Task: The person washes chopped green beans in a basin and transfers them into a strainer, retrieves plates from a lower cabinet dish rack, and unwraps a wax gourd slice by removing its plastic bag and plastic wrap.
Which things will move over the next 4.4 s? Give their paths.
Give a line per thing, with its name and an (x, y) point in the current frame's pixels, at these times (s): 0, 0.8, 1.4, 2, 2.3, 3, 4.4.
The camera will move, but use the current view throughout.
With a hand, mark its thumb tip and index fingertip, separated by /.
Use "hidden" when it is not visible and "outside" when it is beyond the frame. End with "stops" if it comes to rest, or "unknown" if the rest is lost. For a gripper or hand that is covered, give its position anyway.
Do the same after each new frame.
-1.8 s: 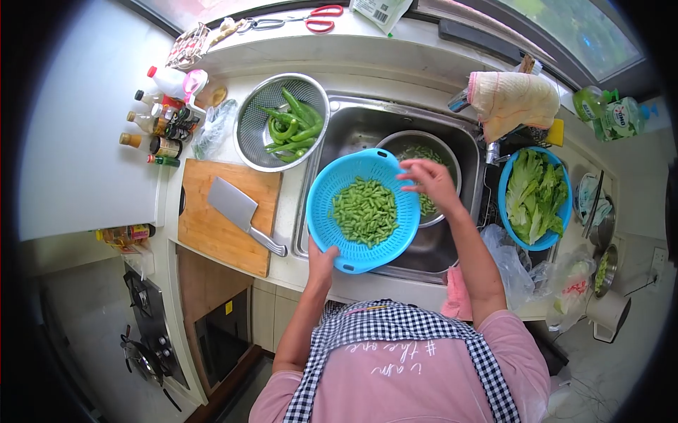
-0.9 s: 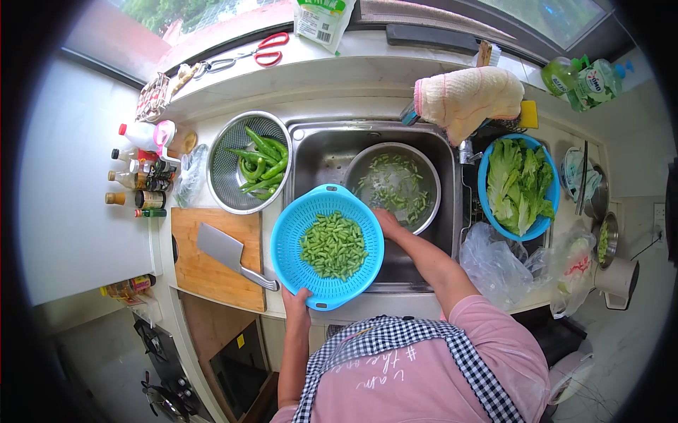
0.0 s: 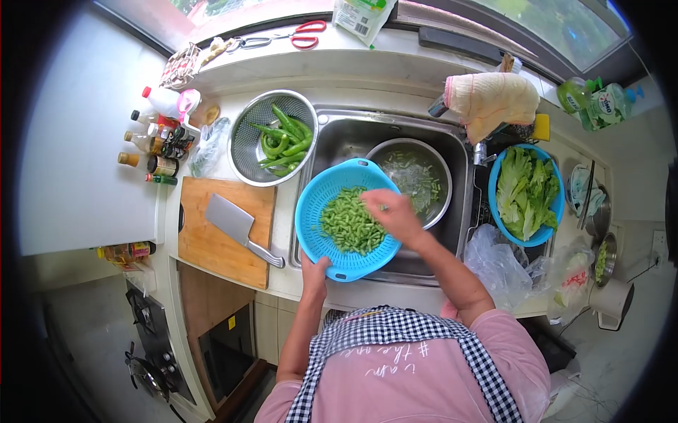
blue plastic strainer: (349, 220) (333, 232) (348, 223) (336, 234) (331, 235) (333, 233) (338, 230)
chopped green beans: (353, 221) (339, 231) (350, 223) (341, 232) (337, 232) (339, 231) (343, 228)
left hand: (327, 261)/(317, 239) (310, 275)/(302, 254) (326, 263)/(314, 243) (312, 276)/(303, 253) (307, 279)/(299, 257) (312, 276)/(303, 255) (314, 270)/(306, 249)
right hand: (369, 207)/(365, 194) (373, 207)/(375, 206) (389, 192)/(392, 186) (422, 165)/(423, 157) (392, 153)/(387, 153) (381, 215)/(380, 213) (417, 166)/(416, 162)

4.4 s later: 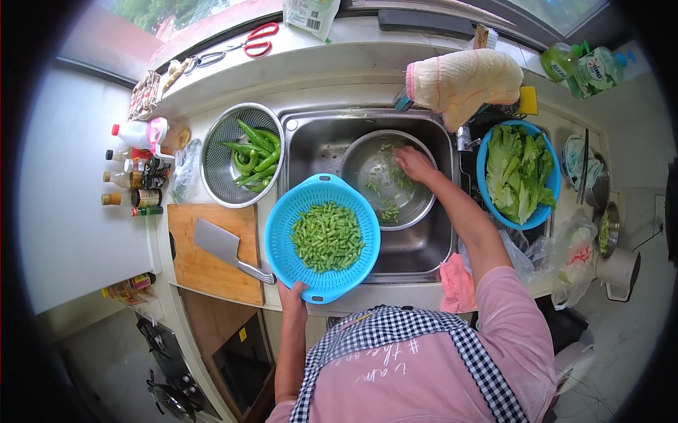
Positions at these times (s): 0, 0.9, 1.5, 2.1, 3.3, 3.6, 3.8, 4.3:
blue plastic strainer: (322, 239) (319, 241) (333, 230) (323, 241) (323, 236) stops
left hand: (304, 284)/(293, 263) (304, 288)/(292, 267) (316, 275)/(305, 254) (307, 288)/(294, 266) (305, 284)/(295, 262) stops
right hand: (398, 158)/(397, 153) (369, 165)/(369, 176) (352, 217)/(348, 209) (387, 152)/(379, 157) (406, 170)/(409, 166) (394, 195)/(397, 200) (375, 204)/(377, 207) (385, 192)/(391, 193)

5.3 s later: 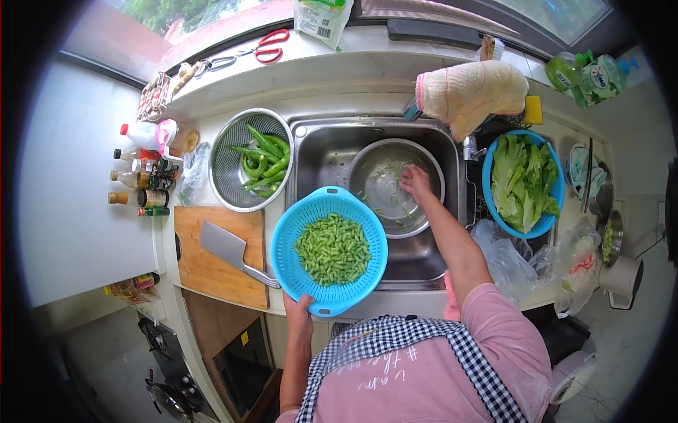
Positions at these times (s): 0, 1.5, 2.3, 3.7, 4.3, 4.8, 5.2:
right hand: (410, 165)/(406, 165) (396, 183)/(395, 180) (376, 203)/(373, 209) (414, 191)/(410, 191) (391, 229)/(391, 227) (376, 210)/(375, 200) (412, 194)/(409, 187)

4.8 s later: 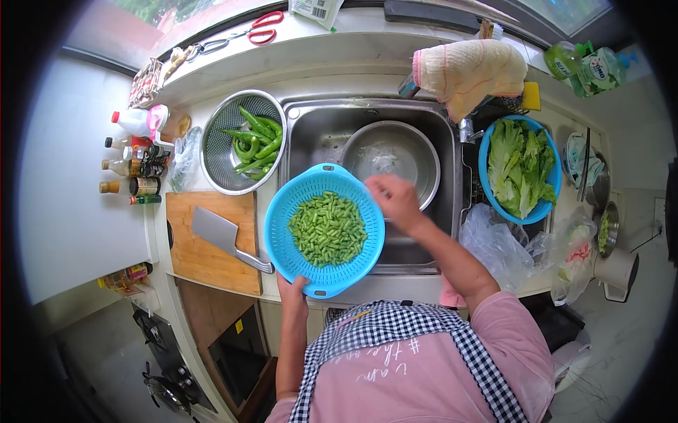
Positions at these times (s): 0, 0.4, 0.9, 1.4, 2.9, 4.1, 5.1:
stainless steel basin: (390, 169) (390, 169) (390, 169) (390, 169) (390, 169) (390, 169) (402, 161)
chopped green beans: (328, 228) (319, 234) (321, 233) (324, 234) (320, 231) (325, 232) (315, 221)
right hand: (371, 191)/(370, 180) (407, 177)/(404, 170) (387, 159)/(381, 153) (379, 155)/(378, 143) (379, 154)/(381, 148) (380, 180)/(380, 169) (405, 202)/(401, 200)

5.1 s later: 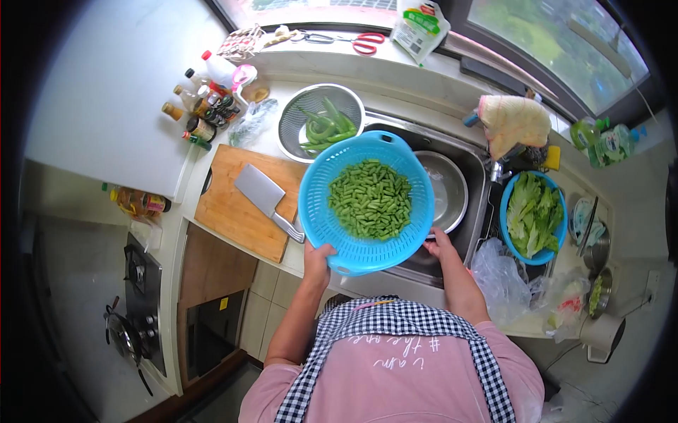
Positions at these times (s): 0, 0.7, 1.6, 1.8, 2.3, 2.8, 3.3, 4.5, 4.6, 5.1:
blue plastic strainer: (366, 203) (338, 212) (307, 210) (313, 208) (323, 208) (326, 209) (334, 206) stops
stainless steel basin: (436, 191) (429, 193) (421, 225) (422, 234) (455, 206) (461, 202) (445, 204) (429, 196) stops
chopped green beans: (370, 200) (342, 215) (313, 214) (319, 212) (328, 213) (331, 214) (338, 212) stops
left hand: (338, 248)/(331, 223) (311, 262)/(304, 241) (290, 266)/(282, 243) (295, 263)/(287, 240) (299, 258)/(293, 237) (301, 259)/(296, 238) (305, 255)/(300, 235) stops
right hand: (430, 226)/(426, 225) (435, 228)/(438, 218) (454, 255)/(468, 230) (459, 261)/(471, 241) (477, 251)/(503, 231) (478, 248)/(495, 233) (465, 246)/(477, 228) (503, 171)/(504, 179) (502, 178)/(502, 184) (505, 190)/(505, 180)

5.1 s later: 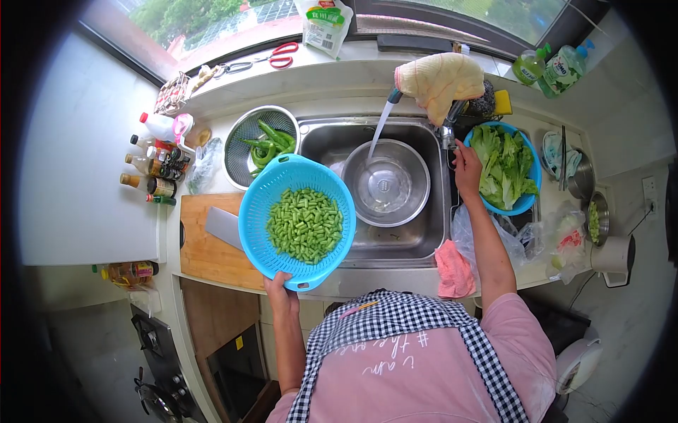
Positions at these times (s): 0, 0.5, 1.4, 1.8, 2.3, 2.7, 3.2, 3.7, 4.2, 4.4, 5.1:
blue plastic strainer: (297, 222) (298, 221) (285, 227) (272, 230) (276, 227) (271, 230) (269, 231) (325, 223) (371, 227) (384, 228) (412, 221)
stainless steel basin: (386, 183) (386, 183) (390, 185) (373, 187) (396, 175) (376, 182) (372, 184) (392, 201) (371, 242) (384, 241) (411, 232)
chopped green beans: (304, 225) (306, 224) (294, 229) (283, 231) (287, 227) (283, 230) (281, 230) (331, 229) (365, 236) (379, 236) (418, 225)
left hand: (285, 273)/(277, 258) (286, 272)/(278, 255) (277, 282)/(269, 265) (268, 288)/(261, 272) (273, 288)/(264, 266) (270, 293)/(258, 269) (267, 292)/(257, 272) (303, 278)/(295, 256) (342, 259)/(332, 249) (354, 258)/(351, 252) (349, 260)/(350, 264)
right hand: (458, 151)/(456, 141) (452, 146)/(462, 140) (416, 214)/(417, 205) (402, 221)/(391, 221) (404, 217)/(383, 216) (386, 222)/(362, 229) (397, 227)/(382, 228) (406, 236)/(402, 227) (405, 255)/(403, 244) (414, 255)/(411, 247) (446, 255)/(444, 241)

